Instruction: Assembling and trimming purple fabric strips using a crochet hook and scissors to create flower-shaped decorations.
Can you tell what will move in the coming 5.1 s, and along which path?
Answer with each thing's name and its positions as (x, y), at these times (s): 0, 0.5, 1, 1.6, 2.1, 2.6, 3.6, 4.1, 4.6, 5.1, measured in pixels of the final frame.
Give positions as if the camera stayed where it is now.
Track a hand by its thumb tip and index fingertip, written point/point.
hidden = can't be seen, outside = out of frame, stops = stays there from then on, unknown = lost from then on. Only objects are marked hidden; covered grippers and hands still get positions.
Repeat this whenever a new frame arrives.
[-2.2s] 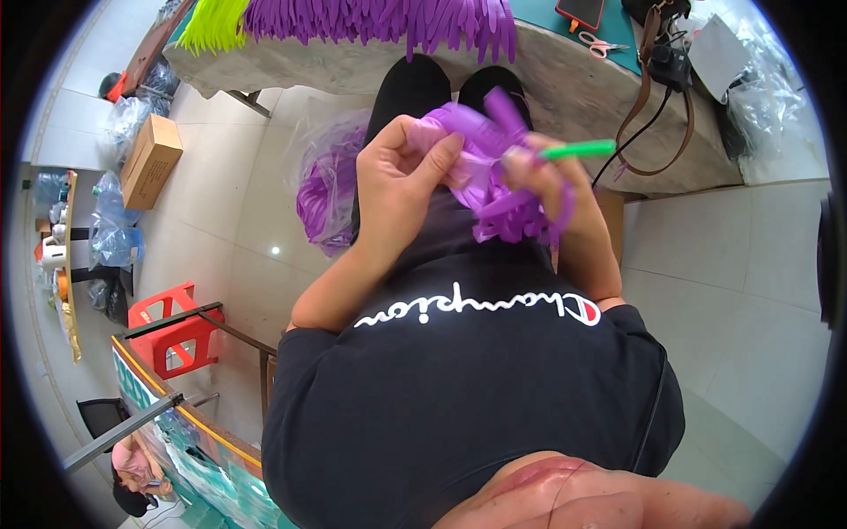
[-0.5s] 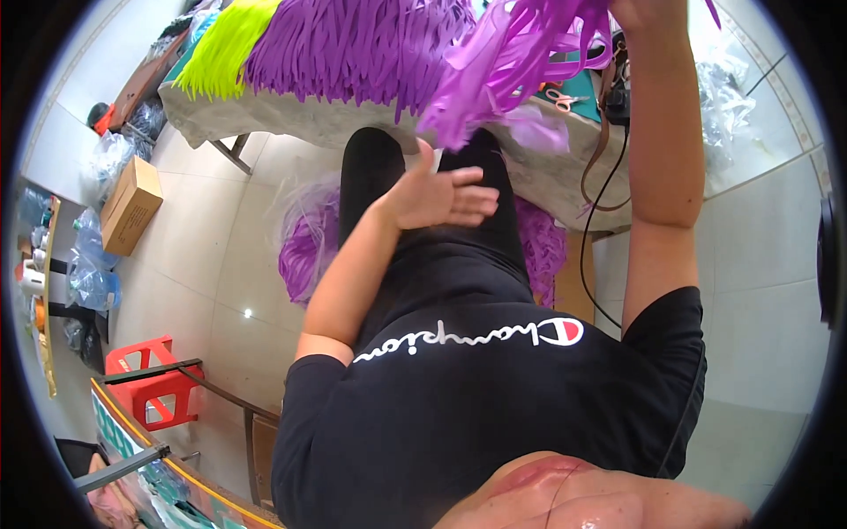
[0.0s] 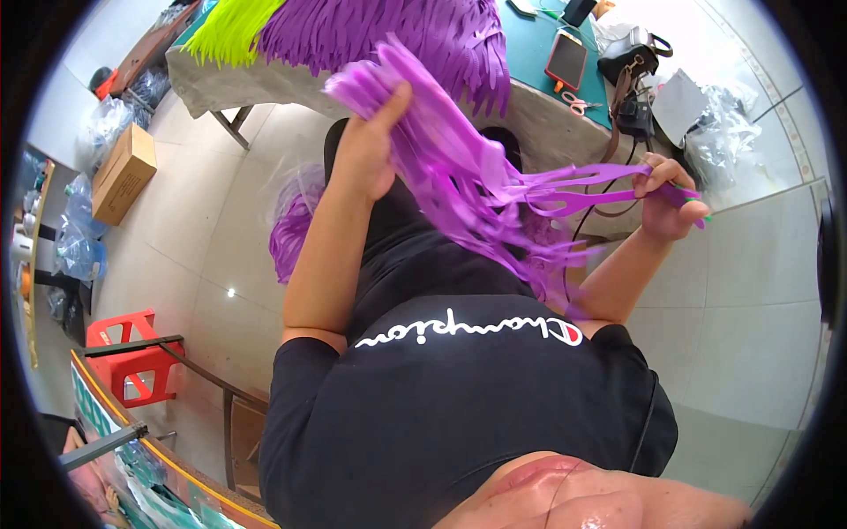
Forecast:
green-handled crochet hook: (696, 208) (624, 168) (548, 139) (771, 136) (739, 128) (649, 191) (582, 165) (594, 217) (579, 196) (643, 128)
purple sheet of joined strips: (450, 165) (487, 133) (488, 141) (615, 103) (638, 137) (579, 155) (483, 167) (487, 187) (492, 193) (500, 211)
left hand: (402, 86)/(411, 81) (337, 51)/(378, 40) (455, 80)/(493, 93) outside (720, 58)/(671, 40) (627, 226)/(618, 159) (500, 163)/(507, 154) (499, 176)/(499, 172) (496, 175)/(499, 173) (513, 216)/(513, 209)
right hand: (709, 218)/(660, 195) (729, 245)/(700, 243) (560, 133)/(514, 114) (739, 45)/(730, 38) (719, 71)/(716, 58) (594, 158)/(591, 128) (530, 141)/(555, 143) (593, 186)/(560, 157) (542, 184)/(535, 175) (630, 120)/(620, 118)

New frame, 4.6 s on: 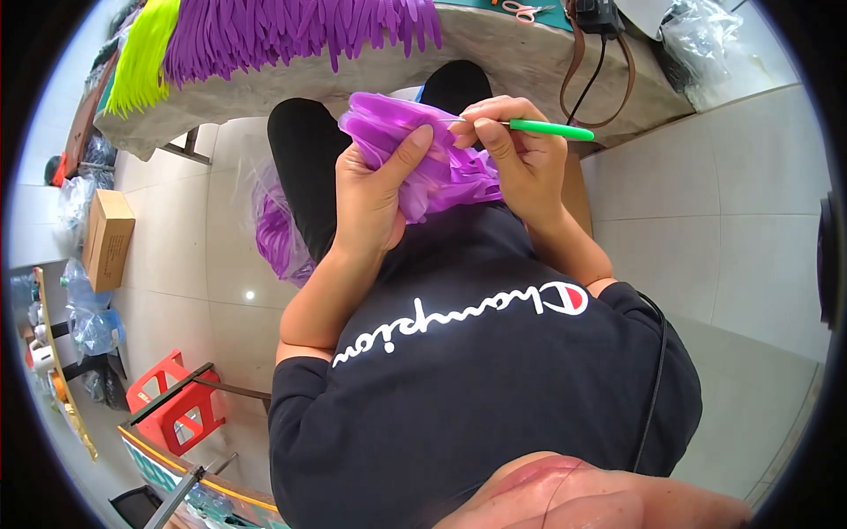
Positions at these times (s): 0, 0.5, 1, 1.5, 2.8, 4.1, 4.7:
green-handled crochet hook: (535, 127) (604, 22) (508, 179) (507, 183) (620, 136) (557, 183) (546, 179)
purple sheet of joined strips: (421, 153) (444, 166) (408, 161) (406, 161) (440, 159) (417, 158) (418, 158)
small bunch of purple strips: hidden hidden hidden hidden (555, 133) (507, 193) (496, 207)
left hand: (420, 130)/(425, 124) (461, 169)/(460, 158) (406, 124)/(411, 124) (407, 124)/(412, 127) (423, 123)/(408, 87) (424, 135)/(421, 109) (423, 137)/(419, 112)
right hand: (481, 124)/(471, 114) (584, 16)/(571, 16) (454, 156)/(453, 143) (448, 158)/(451, 145) (592, 138)/(609, 125) (545, 156)/(494, 182) (532, 146)/(488, 183)

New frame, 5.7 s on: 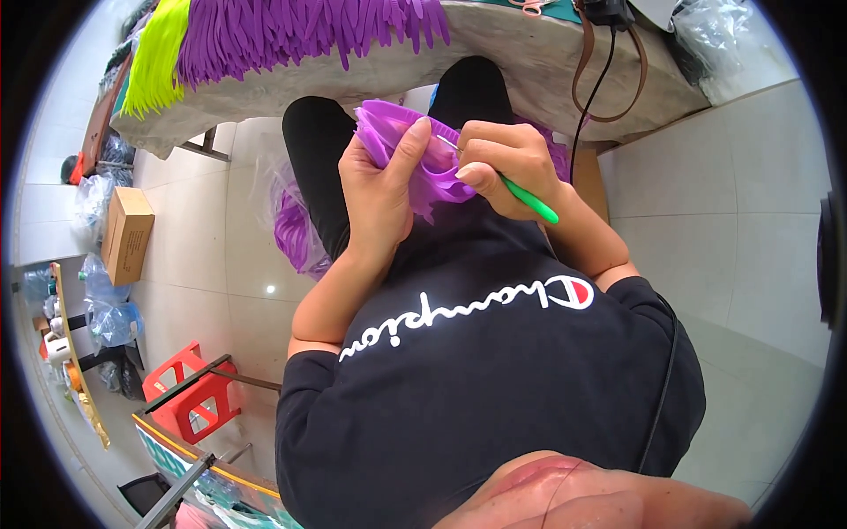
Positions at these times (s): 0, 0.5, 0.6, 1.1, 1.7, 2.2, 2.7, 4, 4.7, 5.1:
green-handled crochet hook: (516, 192) (537, 103) (513, 120) (597, 99) (589, 133) (580, 167) (557, 173) (524, 194) (500, 185) (516, 99)
purple sheet of joined strips: (421, 156) (444, 159) (442, 161) (460, 155) (421, 145) (418, 151) hidden (413, 156) (415, 157) (421, 155)
small bunch of purple strips: (490, 143) (485, 117) (451, 143) (524, 115) (690, 145) (523, 205) (501, 210) hidden hidden (482, 91)
left hand: (420, 122)/(421, 127) (436, 126)/(434, 123) (440, 130)/(436, 120) (441, 132)/(401, 76) (326, 113)/(323, 109) (431, 137)/(401, 82) unknown
right hand: (455, 182)/(476, 173) (514, 81)/(507, 101) (467, 124)/(493, 116) (572, 91)/(578, 102) (797, 198)/(793, 204) (585, 123)/(532, 161) (549, 138)/(511, 173) (480, 182)/(482, 176) (449, 153)/(464, 163) (483, 89)/(465, 105)

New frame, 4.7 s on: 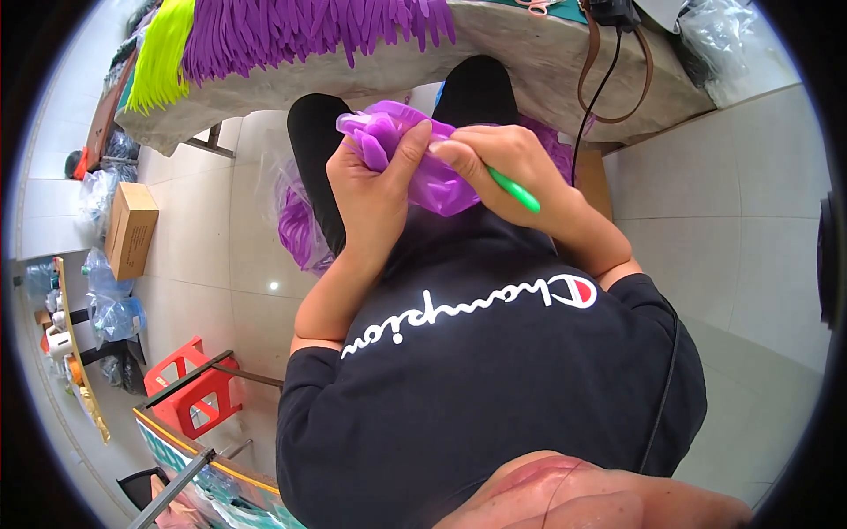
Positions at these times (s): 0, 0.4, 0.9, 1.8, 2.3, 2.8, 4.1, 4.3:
green-handled crochet hook: (506, 185) (523, 99) (538, 107) (566, 126) (564, 128) (570, 173) (491, 120) (556, 109)
purple sheet of joined strips: (421, 156) (427, 154) (448, 146) (417, 151) (421, 146) (425, 163) (420, 157) (440, 157)
small bunch of purple strips: hidden (488, 91) (638, 141) (526, 159) (506, 139) (509, 156) (449, 96) (484, 107)
left hand: (418, 127)/(415, 130) (431, 128)/(431, 119) (405, 108)/(380, 84) (436, 140)/(378, 78) (452, 161)/(402, 85) (408, 120)/(416, 122) (439, 135)/(422, 100) (439, 130)/(405, 72)
right hand: (455, 152)/(470, 162) (490, 88)/(471, 104) (747, 148)/(745, 134) (557, 71)/(529, 138) (530, 68)/(518, 109) (539, 142)/(521, 165) (430, 114)/(467, 116) (482, 88)/(512, 96)

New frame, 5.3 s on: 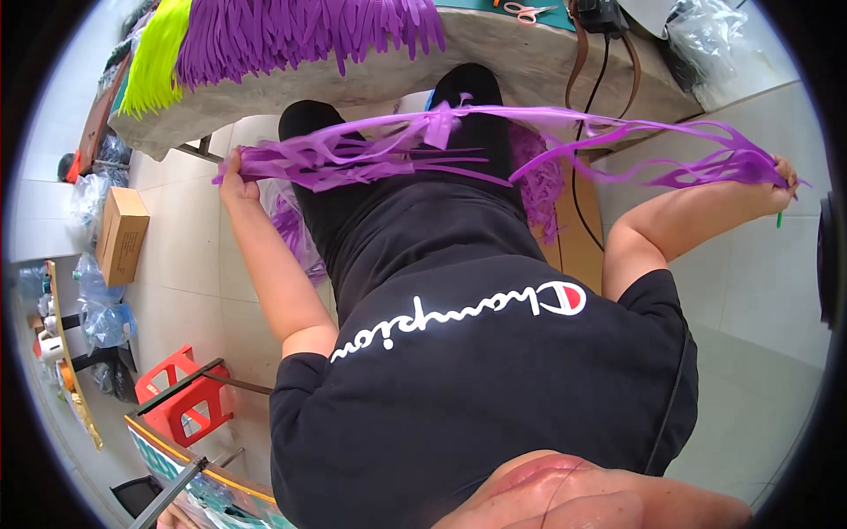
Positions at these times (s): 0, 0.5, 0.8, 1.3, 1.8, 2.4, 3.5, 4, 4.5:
green-handled crochet hook: (779, 212) (547, 102) (540, 115) (547, 125) (555, 79) (512, 190) (481, 139) (742, 134) (792, 208)
purple sheet of joined strips: (341, 156) (395, 151) (391, 144) (392, 146) (399, 148) (399, 159) (407, 152) (373, 140) (304, 173)
small bunch of purple strips: (688, 156) (498, 150) (494, 154) (497, 159) (497, 142) (452, 204) (438, 150) (616, 135) (708, 190)
left hand: (241, 143)/(230, 142) (402, 135)/(355, 67) (404, 137)/(351, 69) (402, 141)/(350, 73) (407, 166)/(380, 95) (383, 119)/(390, 124) (420, 141)/(378, 84) (302, 100)/(262, 80) (226, 157)/(201, 157)
right hand: (799, 174)/(790, 180) (513, 77)/(490, 103) (505, 92)/(493, 130) (514, 107)/(495, 131) (492, 54)/(495, 82) (429, 237)/(488, 179) (428, 135)/(465, 121) (752, 95)/(739, 100) (810, 193)/(805, 195)

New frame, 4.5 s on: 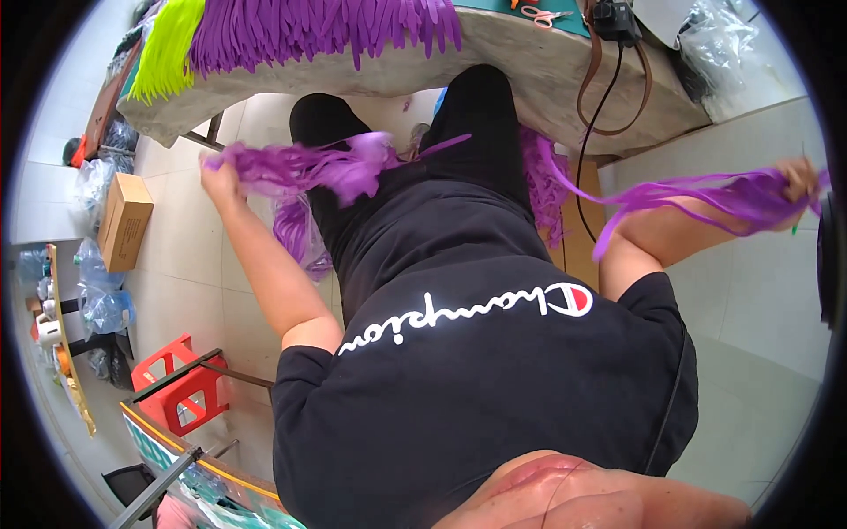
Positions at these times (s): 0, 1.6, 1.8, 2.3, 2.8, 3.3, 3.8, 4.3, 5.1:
green-handled crochet hook: (795, 222) hidden hidden hidden outside (472, 45) (587, 25) (563, 77) (492, 41)
purple sheet of joined strips: (311, 167) (399, 215) (399, 215) (399, 215) (384, 215) (394, 127) (444, 102) (456, 115) (408, 98)
small bunch of purple strips: (715, 201) outside outside outside hidden hidden hidden hidden hidden
left hand: (235, 147)/(209, 146) (512, 96)/(506, 39) (418, 48)/(427, 31) (270, 7)/(251, 7) (332, 209)/(328, 227) (364, 70)/(374, 72) (404, 69)/(405, 41) (402, 55)/(431, 63) (382, 41)/(397, 56)

